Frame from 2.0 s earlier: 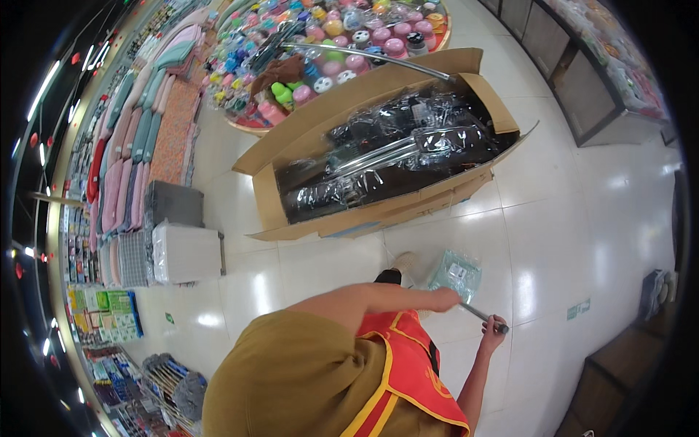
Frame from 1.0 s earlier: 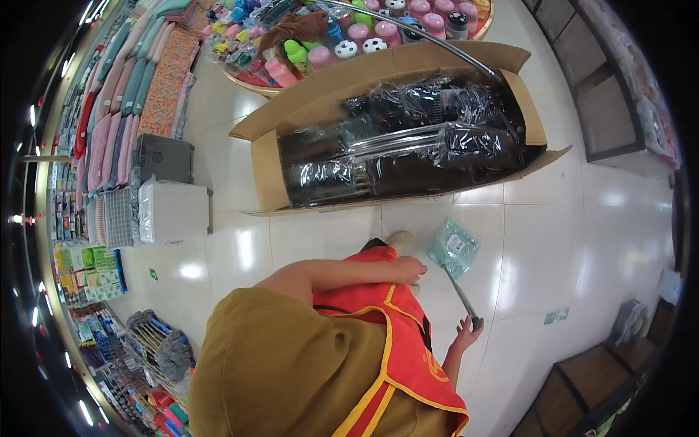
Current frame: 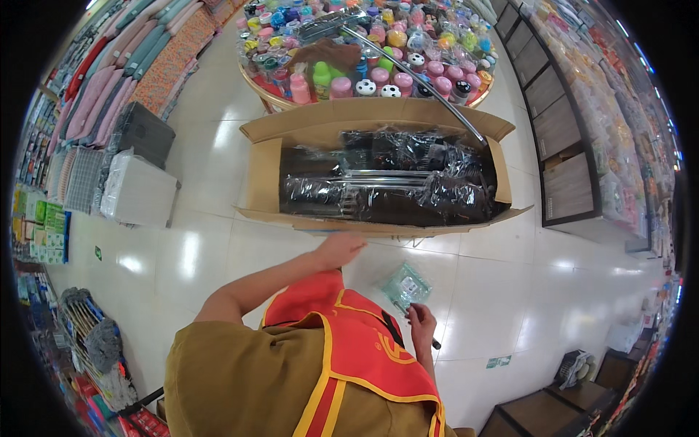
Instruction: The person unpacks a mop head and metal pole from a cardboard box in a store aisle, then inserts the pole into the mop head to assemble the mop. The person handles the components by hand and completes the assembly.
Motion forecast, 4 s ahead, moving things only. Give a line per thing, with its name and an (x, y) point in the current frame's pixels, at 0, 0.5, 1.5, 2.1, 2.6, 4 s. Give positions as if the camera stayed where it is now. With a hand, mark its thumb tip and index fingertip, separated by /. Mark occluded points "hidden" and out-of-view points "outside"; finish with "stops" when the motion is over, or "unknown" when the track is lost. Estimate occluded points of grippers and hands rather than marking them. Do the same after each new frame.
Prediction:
dark plastic-wrapped broom head: (406, 150) (406, 150) (398, 155) (403, 166) (401, 174) (396, 170)
bundle of metal poles: (384, 178) (384, 178) (384, 178) (384, 178) (391, 190) (393, 199)
left hand: (361, 249)/(362, 246) (355, 168)/(355, 166) (372, 169)/(374, 165) (368, 185)/(370, 185) (378, 192)/(366, 199) (387, 193)/(373, 203)
right hand: (411, 309)/(411, 305) (427, 179)/(431, 169) (390, 150)/(393, 127) (410, 176)/(415, 179) (410, 194)/(418, 202) (408, 184)/(412, 186)

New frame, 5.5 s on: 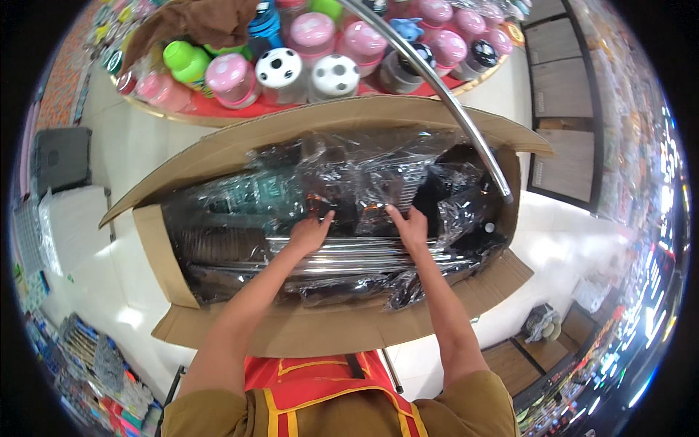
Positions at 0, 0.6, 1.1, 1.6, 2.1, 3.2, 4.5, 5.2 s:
dark plastic-wrapped broom head: (360, 188) (355, 183) (348, 181) (351, 186) (350, 182) (375, 193) (394, 193) (368, 194)
left hand: (332, 213)/(316, 224) (325, 211)/(304, 216) (319, 208)/(301, 202) (324, 221)/(308, 213) (322, 222)/(315, 212) (345, 221)/(333, 221) (363, 206)/(352, 207) (336, 180)/(316, 171)
right hand: (388, 209)/(396, 208) (411, 197)/(405, 197) (401, 192)/(407, 187) (415, 196)/(419, 189) (418, 197)/(422, 188) (426, 199)/(429, 187) (419, 192)/(423, 192) (388, 188)/(399, 184)

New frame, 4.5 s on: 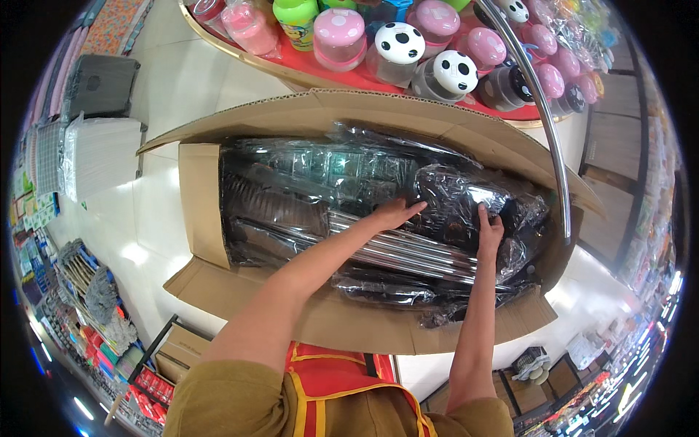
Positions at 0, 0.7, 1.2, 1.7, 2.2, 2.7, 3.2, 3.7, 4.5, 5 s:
dark plastic-wrapped broom head: (459, 202) (432, 195) (432, 193) (449, 194) (456, 194) stops
dark plastic-wrapped broom head: (525, 219) (525, 219) (525, 219) (525, 219) (525, 219) (525, 219) (525, 219) (516, 212) (496, 199) (504, 200)
bundle of metal poles: (404, 251) (404, 251) (404, 251) (404, 251) (404, 251) (404, 251) (413, 243) (401, 242) (398, 246) (435, 246)
left hand: (423, 206)/(408, 204) (405, 173)/(383, 158) (395, 188)/(380, 157) (394, 206)/(387, 163) (393, 206)/(389, 167) (454, 201)/(457, 178) (475, 240)/(453, 235) (481, 254)/(459, 248) (476, 263)/(465, 248) (499, 194)/(505, 174)
right hand: (480, 207)/(482, 208) (450, 195)/(458, 193) (439, 188)/(452, 195) (481, 205)/(495, 199) (491, 210)/(523, 211) (486, 222)/(510, 214) (511, 245)/(532, 240) (503, 220)/(517, 214) (480, 209)/(492, 213) (478, 211)/(492, 217)

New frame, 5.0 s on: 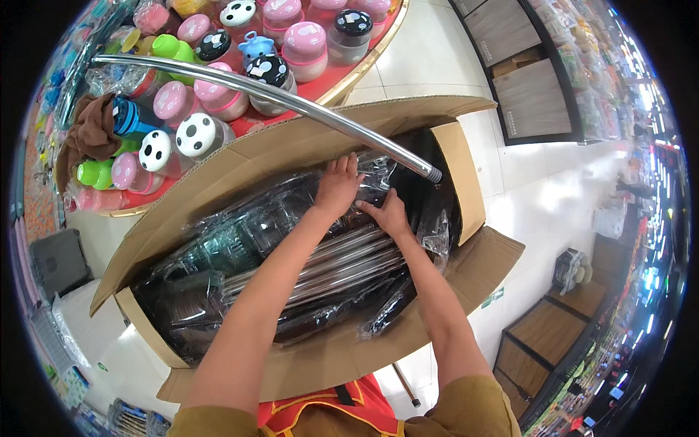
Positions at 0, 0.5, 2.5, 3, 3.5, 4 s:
green plastic handle grip: hidden hidden (444, 180) (450, 287) (368, 394) (357, 424)
left hand: (363, 177)/(355, 155) (368, 167)/(357, 158) (350, 181)/(344, 158) (292, 312)/(291, 295) (322, 411)/(334, 385) (355, 424)/(354, 420)
right hand: (358, 205)/(384, 198) (375, 192)/(385, 202) (453, 209)/(445, 201) (453, 327)/(442, 307) (373, 423)/(367, 407) outside/(354, 429)

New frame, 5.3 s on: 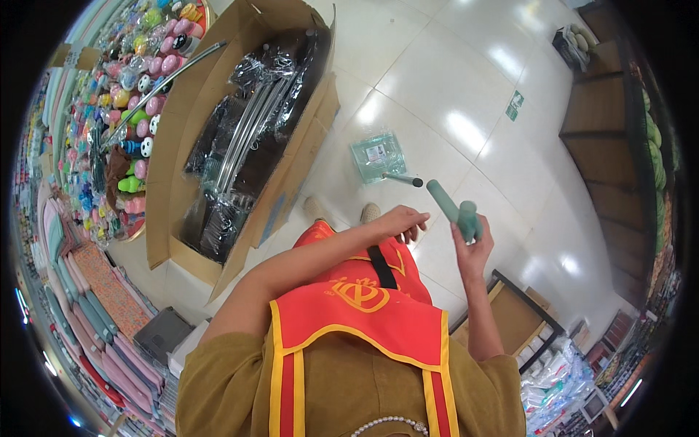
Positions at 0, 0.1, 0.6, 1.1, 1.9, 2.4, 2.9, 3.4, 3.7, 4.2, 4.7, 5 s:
green wrapped dustpan with metal pole: (384, 173) (384, 173) (384, 173) (371, 164) (363, 167) (358, 169) (359, 162) (365, 160) (364, 161) (366, 163) (362, 167) (358, 167)
green plastic handle grip: (455, 211) (459, 210) (448, 192) (450, 193) (456, 194) (460, 192) (464, 200) (449, 179) (446, 191) (445, 199) (445, 196) (442, 195)
left hand: (429, 216)/(421, 232) (410, 212)/(404, 218) (390, 199)/(386, 198) (412, 194)/(411, 181) (432, 201)/(432, 185) (436, 200)/(434, 188) (430, 198)/(430, 191) (424, 196)/(423, 187) (425, 202)/(426, 192) (425, 197)/(429, 187) stops
right hand: (455, 225)/(466, 214) (458, 219)/(468, 210) (446, 193)/(453, 195) (449, 192)/(454, 197) (458, 191)/(461, 195) (462, 187)/(467, 191) (454, 201)/(487, 165) (461, 200)/(444, 183) (460, 194)/(444, 179) (458, 210)/(454, 194) (456, 206)/(453, 188) (453, 204)/(452, 187)

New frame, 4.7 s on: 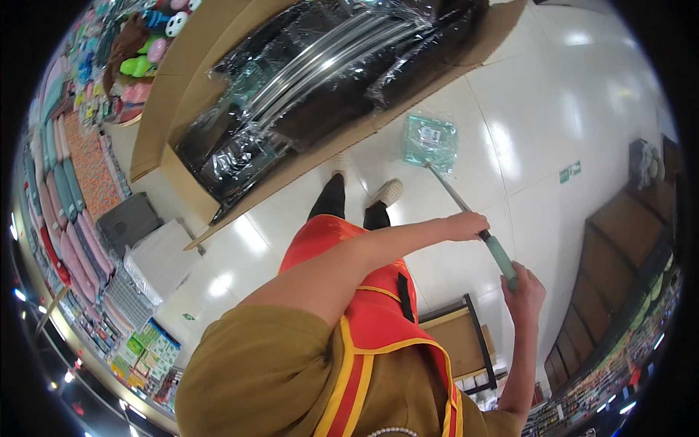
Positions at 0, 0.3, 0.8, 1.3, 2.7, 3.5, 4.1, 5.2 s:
green plastic handle grip: (503, 263) (502, 261) (503, 261) (501, 262) (514, 271) (501, 250) (501, 253) (473, 257)
right hand: (506, 279)/(516, 263) (506, 277)/(516, 262) (505, 276)/(515, 264) (504, 276)/(513, 266) (534, 273)/(525, 262) (504, 253)/(511, 250) (495, 263)/(507, 249) (489, 253)/(491, 236)

